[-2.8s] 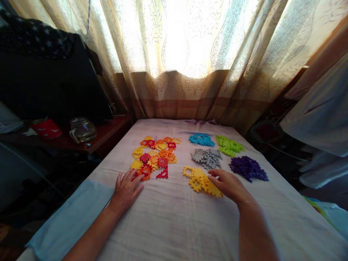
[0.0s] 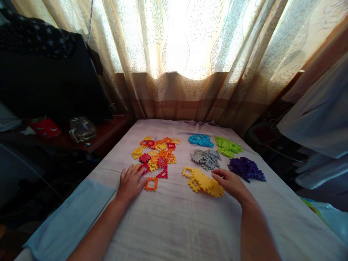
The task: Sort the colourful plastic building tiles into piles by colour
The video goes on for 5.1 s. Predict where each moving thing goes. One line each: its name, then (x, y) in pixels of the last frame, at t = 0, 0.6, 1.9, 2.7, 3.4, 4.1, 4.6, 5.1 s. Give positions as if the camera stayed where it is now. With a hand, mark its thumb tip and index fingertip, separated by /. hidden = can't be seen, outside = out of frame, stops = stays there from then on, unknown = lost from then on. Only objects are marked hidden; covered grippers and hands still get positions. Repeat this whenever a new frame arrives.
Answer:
yellow frame tile: hidden hidden (176, 166) (187, 177) hidden hidden hidden hidden
yellow patterned tile: hidden hidden hidden (153, 161) (153, 161) (187, 173) hidden hidden
yellow openwork tile: hidden hidden hidden hidden hidden (152, 165) (152, 165) (174, 168)
orange window tile: hidden hidden (155, 182) (153, 182) (148, 199) stops
left hand: (144, 178)/(145, 169) (132, 173)/(136, 174) (130, 170)/(134, 174) stops
right hand: (212, 175)/(210, 175) (169, 171)/(168, 163) (180, 167)/(179, 164) (158, 173)/(157, 168) (154, 166)/(156, 161) (187, 171)/(186, 165) (154, 171)/(149, 166) (173, 172)/(175, 164)

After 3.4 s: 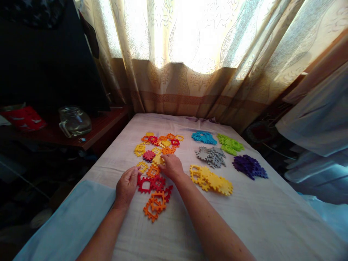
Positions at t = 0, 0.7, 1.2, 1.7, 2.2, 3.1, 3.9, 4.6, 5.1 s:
yellow patterned tile: (159, 159) (197, 172) hidden hidden hidden hidden hidden hidden hidden
yellow openwork tile: hidden (159, 163) (158, 164) (182, 167) (198, 171) hidden hidden hidden hidden
yellow frame tile: hidden (168, 159) (168, 159) (168, 159) (168, 159) (184, 162) (201, 171) hidden hidden
yellow frame tile: (142, 167) (142, 167) (142, 167) (142, 167) (142, 167) (142, 167) (142, 167) (141, 167) (197, 171)
left hand: (137, 170)/(140, 171) (137, 170)/(140, 172) (136, 170)/(140, 171) (137, 170)/(140, 174) (137, 170)/(139, 173) (137, 170)/(139, 173) (134, 169)/(138, 171) (128, 168)/(133, 165) (131, 168)/(134, 166)
right hand: (159, 165)/(161, 158) (196, 169)/(193, 164) (160, 169)/(154, 164) (182, 171)/(183, 162) (207, 170)/(206, 167) (187, 166)/(186, 167) (206, 168)/(202, 168) (147, 168)/(146, 168) (198, 167)/(196, 169)

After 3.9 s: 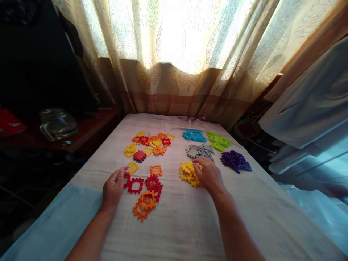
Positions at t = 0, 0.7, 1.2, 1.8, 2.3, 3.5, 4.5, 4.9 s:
yellow frame tile: (132, 168) (131, 168) (186, 168) hidden hidden hidden hidden hidden
yellow plastic tile: hidden hidden (148, 151) (148, 151) (148, 151) (162, 156) hidden hidden
left hand: (123, 170)/(127, 172) (117, 169)/(122, 166) (119, 169)/(123, 167) (122, 170)/(126, 168) stops
right hand: (194, 165)/(191, 165) (137, 168)/(137, 169) (187, 164)/(185, 166) (186, 163)/(184, 165) (155, 158)/(155, 155) (166, 157)/(162, 153) (193, 162)/(190, 160) (159, 146)/(159, 144)

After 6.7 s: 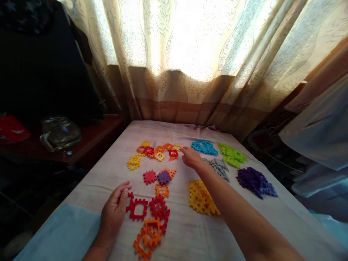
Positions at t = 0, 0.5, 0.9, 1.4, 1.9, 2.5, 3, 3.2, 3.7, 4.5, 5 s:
yellow frame tile: (178, 148) (188, 149) (217, 178) hidden hidden hidden hidden hidden hidden hidden hidden
yellow perforated tile: (159, 156) (159, 156) (159, 156) (159, 156) (159, 156) (173, 167) (172, 163) (176, 164) (206, 171) hidden hidden
right hand: (185, 156)/(179, 151) (189, 153)/(189, 153) (222, 186)/(220, 186) (191, 169)/(189, 167) (159, 161)/(161, 157) (175, 169)/(173, 164) (178, 165)/(176, 168) (179, 165)/(176, 167) (208, 170)/(205, 168) (187, 168)/(183, 167) (149, 147)/(145, 143)

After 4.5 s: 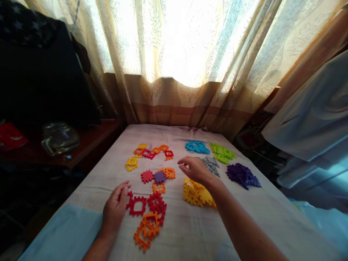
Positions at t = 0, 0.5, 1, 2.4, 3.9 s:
solid yellow tile: (142, 146) (142, 146) (152, 143) hidden hidden
right hand: (181, 166)/(178, 165) (146, 149)/(142, 145) (155, 145)/(155, 147) (142, 160)/(139, 160) (150, 172)/(148, 171)

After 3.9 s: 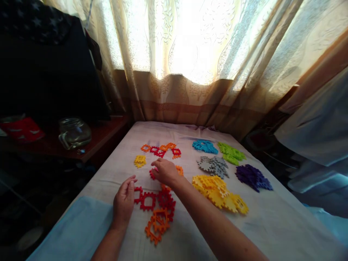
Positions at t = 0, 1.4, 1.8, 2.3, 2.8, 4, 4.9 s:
yellow patterned tile: (140, 161) (217, 189) hidden hidden hidden hidden hidden
yellow frame tile: (139, 163) (139, 163) (139, 163) (141, 168) (202, 184) hidden hidden
orange frame tile: (155, 231) (155, 231) (155, 231) (155, 231) (155, 231) (155, 231) (160, 221)
orange window tile: (161, 220) (161, 220) (161, 220) (161, 220) (161, 220) (161, 220) (160, 212)
pile of yellow tiles: (219, 194) (219, 194) (219, 194) (219, 194) (219, 194) (280, 218) (277, 218)
left hand: (131, 182)/(134, 179) (132, 182)/(134, 178) (130, 181)/(133, 178) (130, 181)/(133, 178) (137, 185)/(138, 181) (136, 183)/(136, 180) (161, 229)/(160, 196)
right hand: (157, 169)/(155, 167) (217, 185)/(212, 184) (159, 174)/(156, 172) (142, 173)/(144, 164) (195, 186)/(196, 173) (235, 199)/(234, 196) (224, 205)/(219, 201)

